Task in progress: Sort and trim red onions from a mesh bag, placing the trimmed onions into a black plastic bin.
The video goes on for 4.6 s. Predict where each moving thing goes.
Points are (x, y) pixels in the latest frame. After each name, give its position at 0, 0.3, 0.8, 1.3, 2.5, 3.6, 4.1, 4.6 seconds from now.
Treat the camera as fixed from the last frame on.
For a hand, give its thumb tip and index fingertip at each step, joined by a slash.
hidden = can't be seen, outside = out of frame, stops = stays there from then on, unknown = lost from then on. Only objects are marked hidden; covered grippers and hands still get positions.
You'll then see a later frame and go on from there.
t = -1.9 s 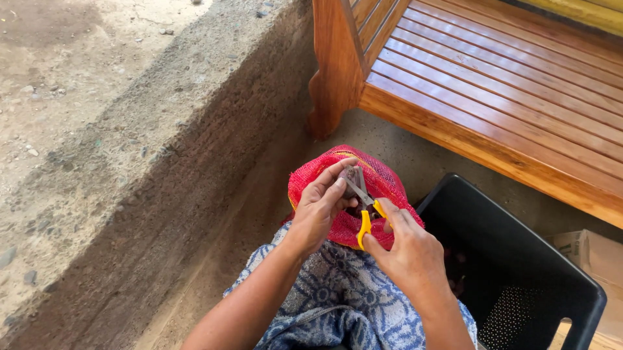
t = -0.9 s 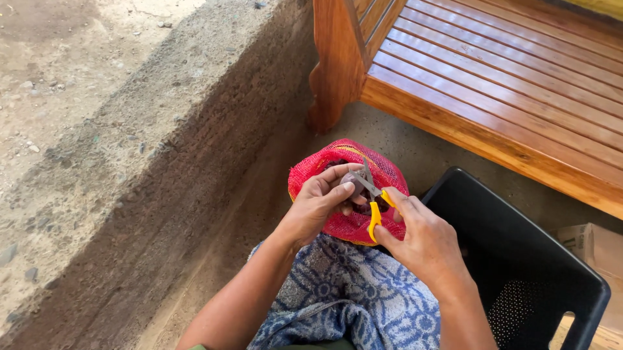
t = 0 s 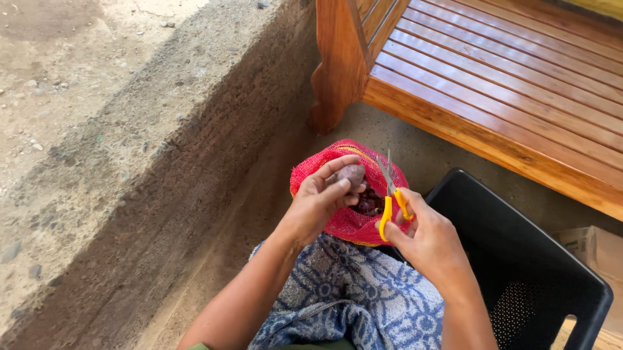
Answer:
yellow-handled scissors: (391, 192) (381, 193) (381, 193) (374, 200) (390, 175) (370, 189) stops
left hand: (348, 182)/(357, 162) (334, 165)/(359, 174) (337, 166)/(357, 176) (335, 166)/(353, 185) (338, 172)/(343, 153) (352, 181)/(339, 155) (353, 186)/(341, 157) (354, 190)/(345, 160)
right hand: (390, 217)/(402, 188) (385, 225)/(395, 187) (388, 221)/(396, 185) (377, 234)/(388, 189) (370, 193)/(381, 173) (360, 222)/(379, 188) (365, 226)/(371, 199) (365, 222)/(365, 196)

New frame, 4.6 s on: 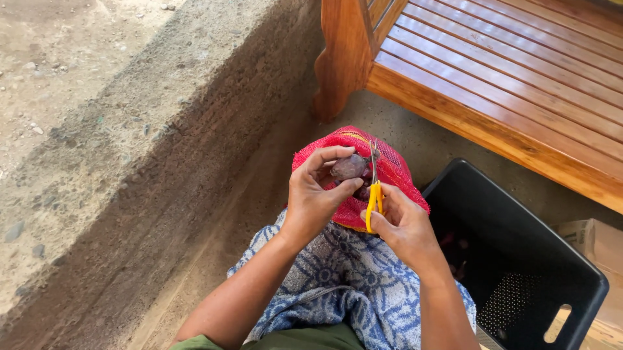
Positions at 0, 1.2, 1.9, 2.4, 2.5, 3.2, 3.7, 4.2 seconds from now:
yellow-handled scissors: (375, 184) (371, 190) (377, 177) (393, 157) (401, 159) (472, 284) (519, 231) (403, 159)
large dusty red onion: (349, 168) (341, 167) (330, 152) (366, 167) (374, 172) hidden hidden hidden
left hand: (359, 182)/(350, 151) (347, 181)/(348, 153) (312, 145)/(335, 143) (349, 157)/(363, 172) (358, 160)/(366, 173) (343, 187)/(348, 182) (362, 163)/(365, 158) (373, 161)/(371, 159)
right hand: (369, 214)/(369, 188) (370, 219)/(367, 196) (372, 208)/(374, 182) (365, 181)/(385, 157) (370, 184)/(391, 160) (473, 298)/(475, 289) (508, 254)/(508, 237) (395, 179)/(388, 169)

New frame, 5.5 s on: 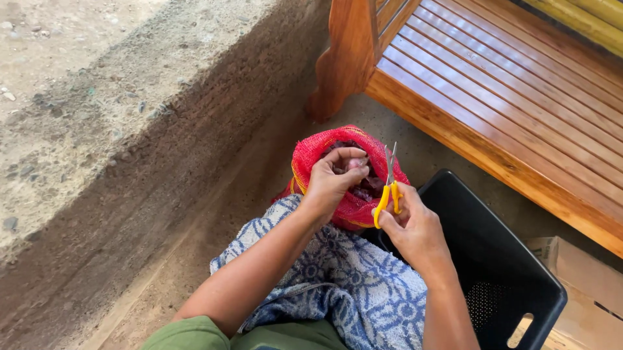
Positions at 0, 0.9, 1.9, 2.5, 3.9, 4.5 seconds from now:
yellow-handled scissors: (390, 184) (396, 182) (393, 189) (386, 197) stops
small red onion: (356, 164) (356, 165) (365, 172) (363, 177) (362, 174) (360, 171)
left hand: (366, 170)/(363, 153) (356, 153)/(361, 158) (360, 168)/(369, 162) (360, 174)/(368, 166) (356, 173)/(363, 159) (356, 177)/(361, 158)

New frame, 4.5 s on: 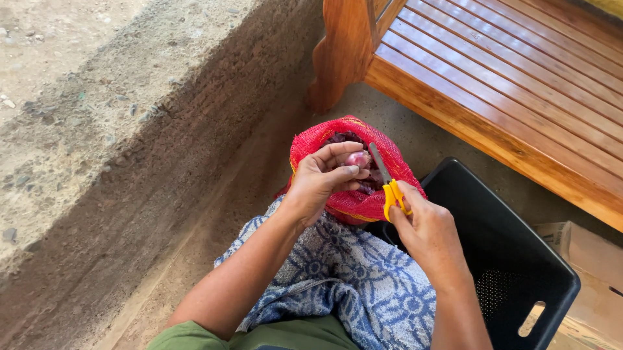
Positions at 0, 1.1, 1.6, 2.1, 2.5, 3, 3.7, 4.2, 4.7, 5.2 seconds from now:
right hand: (389, 208)/(398, 182) (382, 213)/(393, 184) (377, 219)/(397, 181) (377, 221)/(397, 182) (387, 212)/(403, 181) (382, 212)/(398, 182) (383, 216)/(393, 189) (377, 224)/(393, 186) (376, 223)/(394, 186) (383, 218)/(396, 185)

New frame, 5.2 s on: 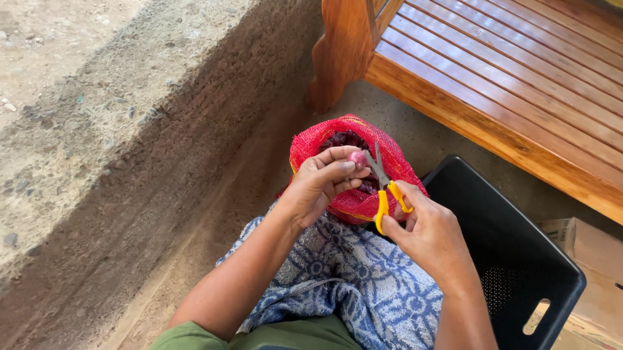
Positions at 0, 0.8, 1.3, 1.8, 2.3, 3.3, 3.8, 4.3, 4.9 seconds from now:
left hand: (350, 163)/(357, 152) (354, 172)/(353, 150) (353, 172)/(354, 151) (355, 171)/(356, 150) (357, 166)/(356, 148) (356, 158)/(360, 144) (355, 159)/(360, 143) (358, 169)/(354, 139) (355, 168)/(356, 141)
right hand: (384, 217)/(397, 184) (377, 223)/(394, 185) (378, 221)/(394, 184) (386, 213)/(398, 182) (393, 207)/(401, 180) (386, 218)/(399, 183) (394, 208)/(399, 182) (386, 215)/(398, 184) (390, 213)/(397, 185)

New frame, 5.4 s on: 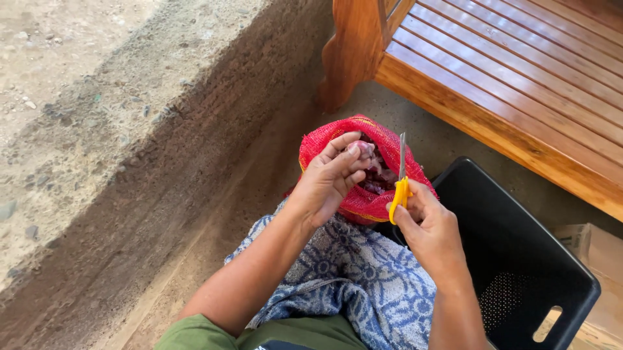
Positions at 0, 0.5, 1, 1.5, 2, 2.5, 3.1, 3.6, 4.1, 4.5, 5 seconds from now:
yellow-handled scissors: (402, 179) (389, 180) (385, 181) (381, 186) (393, 175) (398, 156) (498, 232) (501, 256) (502, 206) (422, 156) (406, 178)
small red onion: (360, 151) (363, 153) (365, 163) (362, 167) (361, 164) (372, 168) hidden hidden hidden hidden hidden
left hand: (352, 148)/(357, 140) (361, 154)/(366, 140) (369, 157)/(375, 161) (367, 166)/(369, 170) (356, 153)/(367, 158) (367, 159)/(383, 155) (360, 161)/(372, 155) (368, 159)/(370, 156) (395, 157)/(397, 155) (394, 158)/(393, 157) (368, 158)/(378, 149)
right hand: (394, 208)/(399, 183) (385, 215)/(398, 178) (385, 214)/(388, 184) (379, 220)/(381, 192) (403, 191)/(375, 189) (376, 177)/(379, 159) (479, 247)/(487, 234) (485, 268)/(496, 260) (472, 226)/(484, 203) (408, 181)/(414, 162) (402, 207)/(415, 178)

